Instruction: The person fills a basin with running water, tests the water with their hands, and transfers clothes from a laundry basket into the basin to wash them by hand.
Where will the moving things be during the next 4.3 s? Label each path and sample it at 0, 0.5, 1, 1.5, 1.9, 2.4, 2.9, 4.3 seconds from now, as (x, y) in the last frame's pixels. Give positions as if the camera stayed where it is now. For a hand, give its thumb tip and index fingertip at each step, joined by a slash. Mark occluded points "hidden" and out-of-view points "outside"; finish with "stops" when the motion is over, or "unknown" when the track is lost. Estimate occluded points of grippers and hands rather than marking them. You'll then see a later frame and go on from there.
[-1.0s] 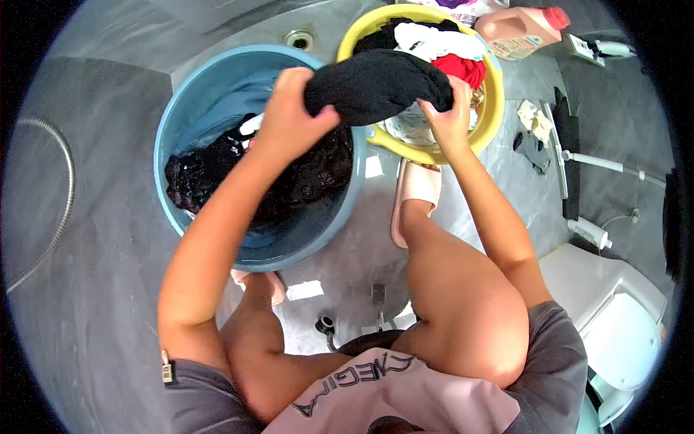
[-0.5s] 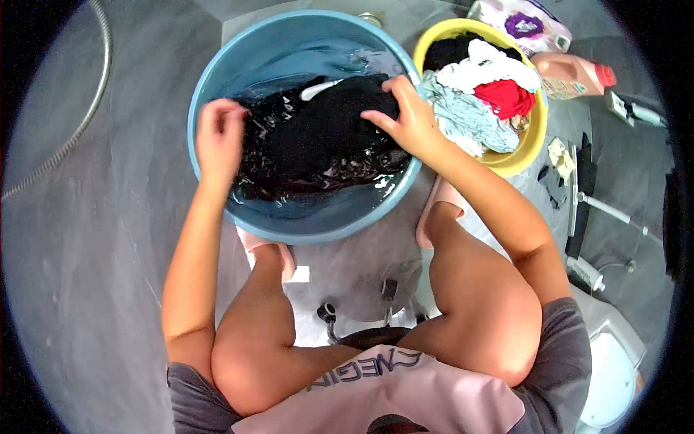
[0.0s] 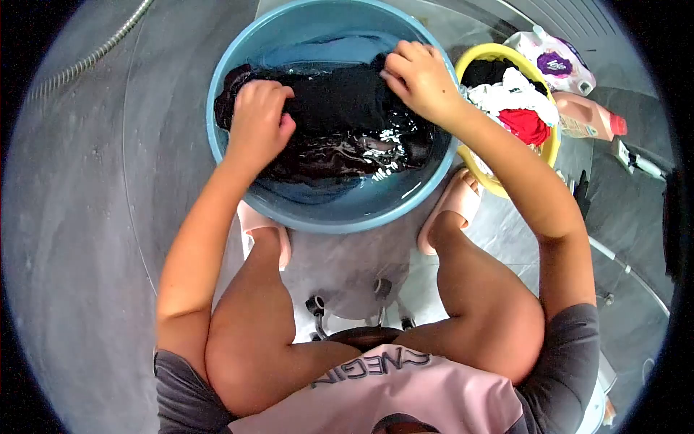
black garment: (336, 101) (326, 117) (327, 124) (334, 122) (349, 121) (447, 114) stops
white garment: (512, 94) (512, 94) (512, 94) (512, 94) (512, 94) (512, 94) (503, 89) (340, 83)
left hand: (284, 113)/(288, 93) (246, 117)/(252, 110) (307, 143)/(317, 104) (309, 148)/(316, 110) (311, 154)/(320, 118) (412, 110)/(421, 97) (501, 124)/(494, 84) (269, 103)/(284, 89)
right hand: (388, 76)/(395, 68) (394, 149)/(394, 138) (347, 140)/(335, 91) (355, 129)/(336, 95) (370, 135)/(358, 109) (501, 101)/(506, 85) (539, 109)/(566, 117) (409, 127)/(408, 120)

